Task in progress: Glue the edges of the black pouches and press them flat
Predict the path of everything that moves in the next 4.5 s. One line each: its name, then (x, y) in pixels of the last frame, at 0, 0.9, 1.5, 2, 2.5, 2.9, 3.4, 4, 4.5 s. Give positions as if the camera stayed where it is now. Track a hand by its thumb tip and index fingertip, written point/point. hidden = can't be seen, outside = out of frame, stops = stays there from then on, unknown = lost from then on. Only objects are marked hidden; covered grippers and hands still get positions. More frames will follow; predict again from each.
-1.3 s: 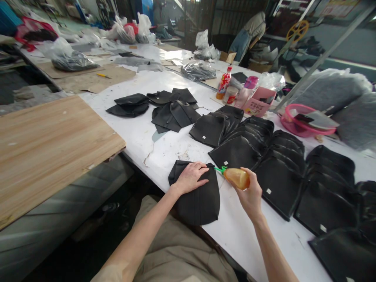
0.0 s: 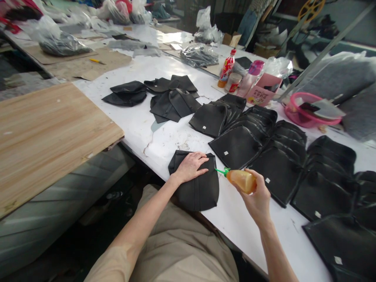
glue bottle with green nozzle: (240, 180) (245, 197) (249, 210) (249, 214) (250, 223) (252, 228) (249, 219) (269, 225) (251, 221)
left hand: (207, 170)/(209, 161) (207, 170)/(209, 161) (207, 169)/(209, 160) (216, 206)/(218, 197) (213, 204)/(213, 199) (213, 205)/(213, 200) (212, 203)/(212, 199) (219, 191)/(215, 188) (217, 189)/(215, 188)
right hand: (234, 181)/(246, 171) (237, 198)/(250, 186) (241, 212)/(255, 199) (242, 216)/(255, 203) (243, 225)/(256, 211) (245, 231)/(257, 216) (245, 223)/(254, 209) (262, 226)/(277, 217) (243, 222)/(260, 213)

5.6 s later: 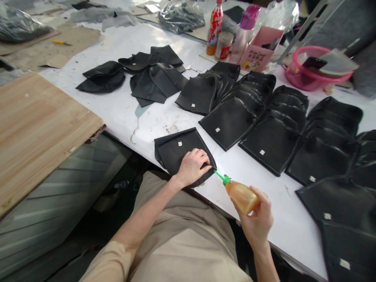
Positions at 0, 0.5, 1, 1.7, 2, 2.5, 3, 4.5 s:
glue bottle with green nozzle: (241, 195) (240, 195) (235, 197) (231, 193) (231, 192) (225, 194) (222, 195) (219, 195)
left hand: (210, 167)/(207, 165) (211, 166)/(207, 164) (211, 163)/(207, 162) (211, 155)/(206, 153) (209, 156)/(207, 152) (197, 166)/(199, 157) (197, 166)/(199, 156) (191, 168)/(197, 160)
right hand: (232, 197)/(251, 187) (232, 197)/(248, 186) (228, 198)/(244, 187) (225, 195)/(240, 184) (224, 194)/(239, 183) (219, 196)/(233, 184) (216, 199)/(229, 186) (212, 199)/(225, 185)

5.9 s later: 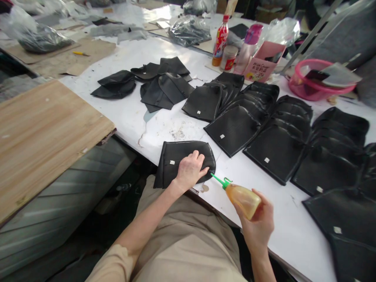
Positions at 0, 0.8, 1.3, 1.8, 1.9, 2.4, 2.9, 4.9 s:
glue bottle with green nozzle: (242, 199) (235, 200) (238, 200) (237, 199) (234, 199) (231, 203) (226, 205) (202, 203)
left hand: (206, 167)/(202, 162) (206, 167)/(202, 162) (206, 166)/(201, 162) (207, 166)/(202, 161) (207, 166)/(202, 160) (208, 166)/(202, 160) (208, 166)/(202, 160) (163, 172)/(162, 179)
right hand: (235, 202)/(252, 192) (230, 203)/(245, 191) (230, 202)/(247, 192) (228, 202)/(245, 191) (227, 202)/(244, 191) (224, 205)/(239, 193) (220, 208)/(234, 195) (198, 207)/(206, 191)

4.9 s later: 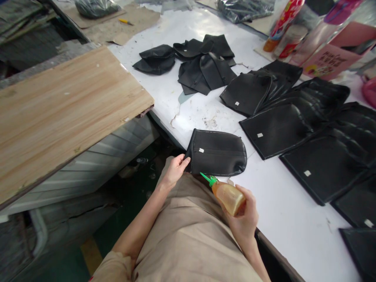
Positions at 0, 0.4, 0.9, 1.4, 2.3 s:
glue bottle with green nozzle: (228, 197) (224, 195) (223, 196) (234, 201) (241, 197)
right hand: (222, 199)/(235, 187) (219, 198)/(232, 186) (220, 198)/(230, 185) (229, 204)/(243, 192) (235, 199)/(252, 189)

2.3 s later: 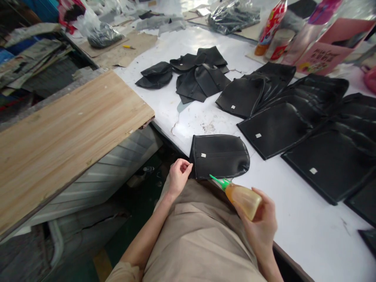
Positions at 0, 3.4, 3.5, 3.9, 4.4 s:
glue bottle with green nozzle: (243, 199) hidden hidden (297, 185) (302, 185)
black leather pouch: (220, 157) (203, 140) (202, 140) (218, 98) (235, 90)
left hand: (191, 164)/(188, 166) (187, 130)/(185, 132) (187, 128)/(185, 127) (208, 90)/(208, 75) (230, 88)/(232, 75)

